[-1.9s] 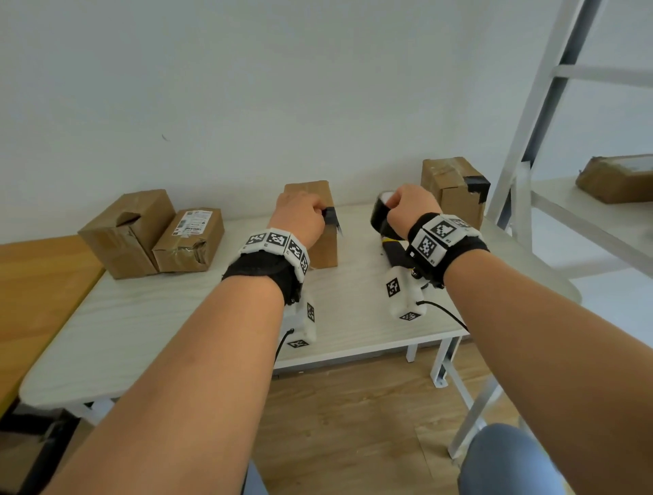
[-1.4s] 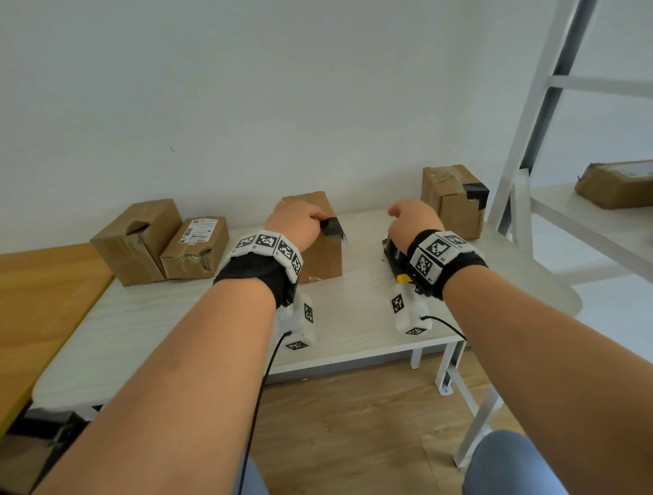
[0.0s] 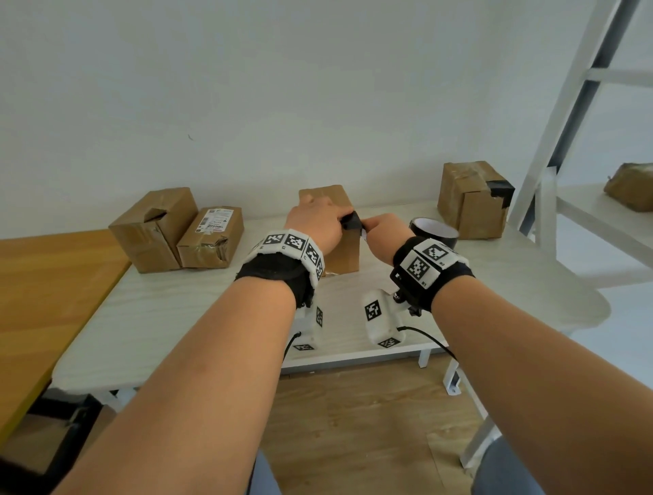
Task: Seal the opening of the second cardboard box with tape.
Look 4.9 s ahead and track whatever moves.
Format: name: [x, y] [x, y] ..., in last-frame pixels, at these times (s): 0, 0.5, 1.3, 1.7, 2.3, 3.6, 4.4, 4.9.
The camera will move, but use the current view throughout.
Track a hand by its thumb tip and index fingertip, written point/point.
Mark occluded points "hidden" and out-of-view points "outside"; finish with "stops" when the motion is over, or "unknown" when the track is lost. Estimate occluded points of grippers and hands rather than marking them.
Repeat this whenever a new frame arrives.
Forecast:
left hand: [326, 216]/[350, 211] [329, 214]/[356, 212] [335, 218]/[347, 212] [334, 215]/[346, 211] [334, 216]/[346, 210] [337, 229]/[345, 213] stops
right hand: [367, 230]/[354, 233] [366, 224]/[362, 225] [354, 232]/[359, 239] [349, 237]/[363, 242] [351, 248]/[362, 253] [352, 229]/[366, 237] stops

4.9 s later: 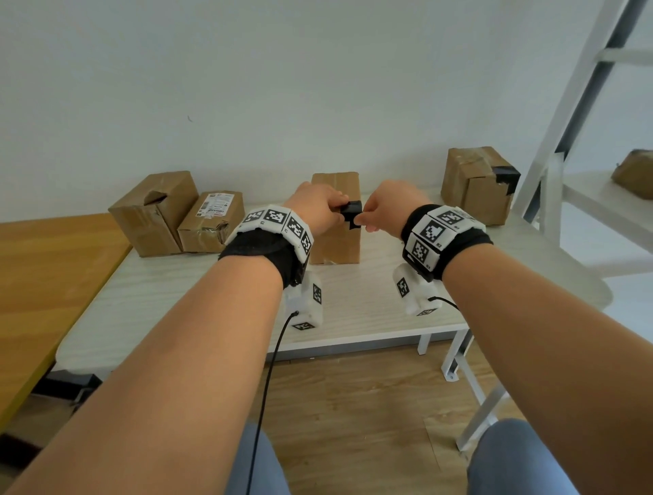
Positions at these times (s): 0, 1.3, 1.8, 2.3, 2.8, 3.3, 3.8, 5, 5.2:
plain cardboard box with black tape patch: [337, 219] [336, 219] [340, 220] [336, 220] [335, 220] [341, 218] [356, 203] [383, 176] [384, 174]
left hand: [340, 211]/[346, 200] [330, 211]/[341, 196] [342, 212]/[347, 206] [316, 199]/[324, 195] [317, 201]/[322, 198] [333, 199]/[319, 221] [337, 185]/[334, 204] [361, 186]/[360, 163] [361, 188]/[358, 158]
right hand: [359, 216]/[368, 227] [357, 196]/[354, 200] [368, 205]/[362, 208] [344, 218]/[345, 204] [362, 214]/[353, 202] [372, 209]/[362, 206] [384, 188]/[379, 194] [409, 164]/[401, 164] [409, 167]/[402, 164]

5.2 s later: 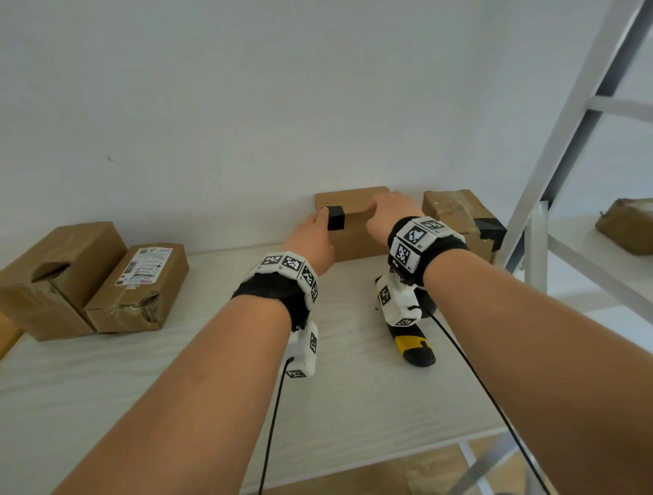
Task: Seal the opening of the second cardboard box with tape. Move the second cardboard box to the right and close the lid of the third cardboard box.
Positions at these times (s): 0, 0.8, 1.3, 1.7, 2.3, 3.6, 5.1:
roll of black tape: [425, 302] [425, 302] [425, 302] [425, 302] [425, 302] [425, 302] [438, 295]
small cardboard box with white label: [139, 287] [139, 287] [140, 276] [153, 285] [280, 309] [296, 316] [303, 321]
left hand: [327, 242]/[323, 205] [168, 296]/[176, 276] [135, 313]/[134, 287] [147, 315]/[148, 292] [271, 307]/[289, 294] [280, 316]/[296, 302] [297, 313]/[282, 299]
right hand: [382, 219]/[373, 212] [293, 258]/[287, 242] [222, 302]/[216, 284] [245, 302]/[241, 287] [309, 300]/[314, 310] [294, 309]/[307, 321] [365, 282]/[351, 278]

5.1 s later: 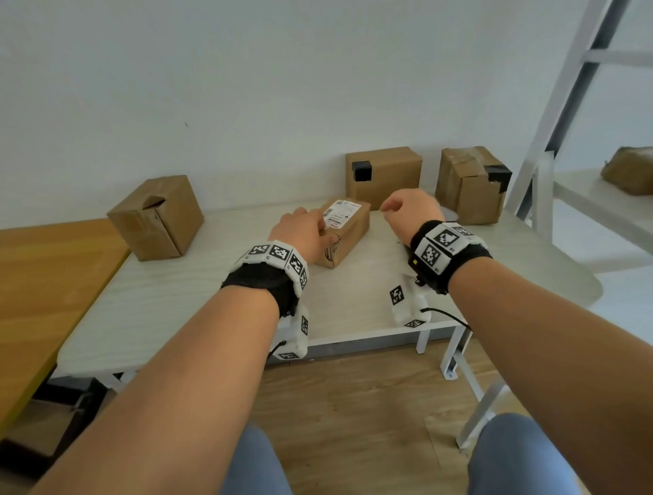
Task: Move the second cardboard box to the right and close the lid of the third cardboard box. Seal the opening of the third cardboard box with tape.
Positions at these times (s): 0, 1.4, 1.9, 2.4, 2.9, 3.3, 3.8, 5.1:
roll of black tape: [447, 215] [362, 206] [360, 212] [363, 217] [371, 222] [373, 243] [380, 245] [384, 243]
small cardboard box with white label: [341, 231] [331, 244] [331, 244] [331, 244] [331, 244] [331, 244] [318, 229] [327, 249]
left hand: [335, 235]/[322, 227] [341, 202]/[339, 212] [341, 205]/[345, 205] [339, 204]/[337, 208] [344, 203]/[343, 209] [334, 202]/[333, 204] [310, 235]/[314, 214] [326, 213]/[327, 210]
right hand: [389, 210]/[377, 209] [386, 213]/[368, 208] [371, 211]/[366, 210] [355, 203]/[365, 208] [364, 208]/[382, 217] [358, 207]/[360, 207] [368, 208]/[370, 219] [372, 201]/[373, 211]

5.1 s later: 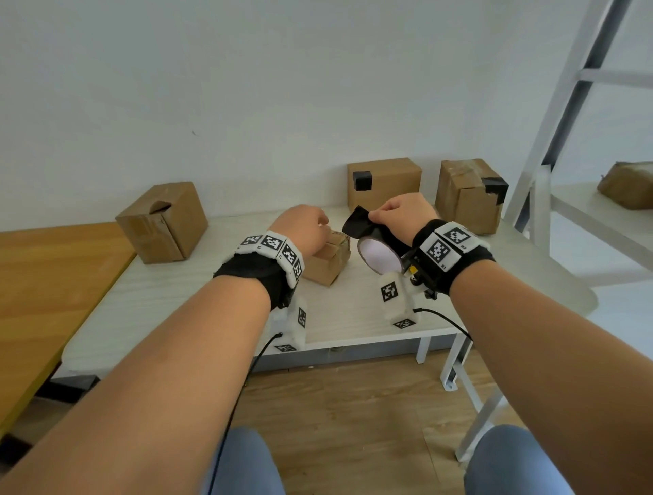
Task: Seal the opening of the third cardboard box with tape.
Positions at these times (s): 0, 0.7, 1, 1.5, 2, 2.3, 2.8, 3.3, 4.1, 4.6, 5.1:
roll of black tape: [383, 251] [372, 239] [377, 237] [383, 239] [380, 247] [379, 250] stops
left hand: [326, 221]/[327, 218] [331, 203]/[332, 209] [332, 207]/[331, 217] [323, 200]/[322, 207] [329, 220]/[324, 223] [329, 223]/[324, 223] [328, 226]/[323, 225] [336, 228]/[325, 230] [334, 227]/[324, 229] [331, 226]/[340, 229] [346, 253]/[339, 242]
right hand: [371, 211]/[372, 220] [359, 199]/[372, 218] [362, 196]/[390, 214] [355, 209]/[383, 217] [357, 224]/[375, 227] [359, 229]/[377, 229] [359, 232]/[378, 231] [362, 232]/[379, 233] [362, 233]/[377, 234] [361, 230]/[381, 234] [357, 235]/[379, 236]

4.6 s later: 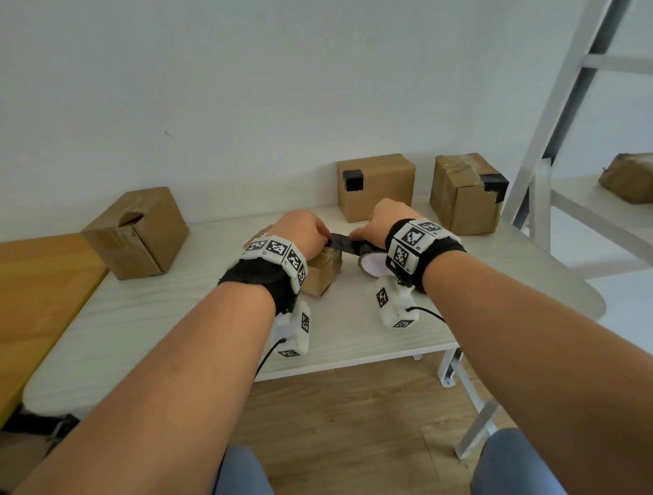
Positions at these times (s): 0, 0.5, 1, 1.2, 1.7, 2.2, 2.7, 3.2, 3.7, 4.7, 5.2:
roll of black tape: [377, 260] [374, 263] [366, 255] [357, 234] [349, 232] [351, 225] [349, 201] [341, 199] [350, 210] [350, 238] [346, 252]
small cardboard box with white label: [317, 266] [307, 269] [300, 257] [300, 243] [293, 237] [293, 237] [293, 238] [295, 229] [304, 230] [309, 253] [298, 265]
left hand: [322, 233]/[331, 235] [339, 263]/[331, 249] [322, 256]/[321, 225] [313, 230]/[315, 206] [308, 217]/[312, 203] [311, 213]/[318, 209] [298, 202]/[299, 216] [291, 187]/[290, 190] [299, 190]/[298, 191] [309, 215]/[290, 218] [319, 232]/[274, 230]
right hand: [354, 236]/[375, 240] [350, 241]/[373, 242] [340, 226]/[368, 234] [331, 200]/[361, 209] [327, 202]/[350, 206] [321, 192]/[354, 205] [319, 168]/[345, 175] [312, 167]/[335, 171] [322, 183]/[344, 188] [339, 196]/[347, 201] [337, 219]/[353, 233]

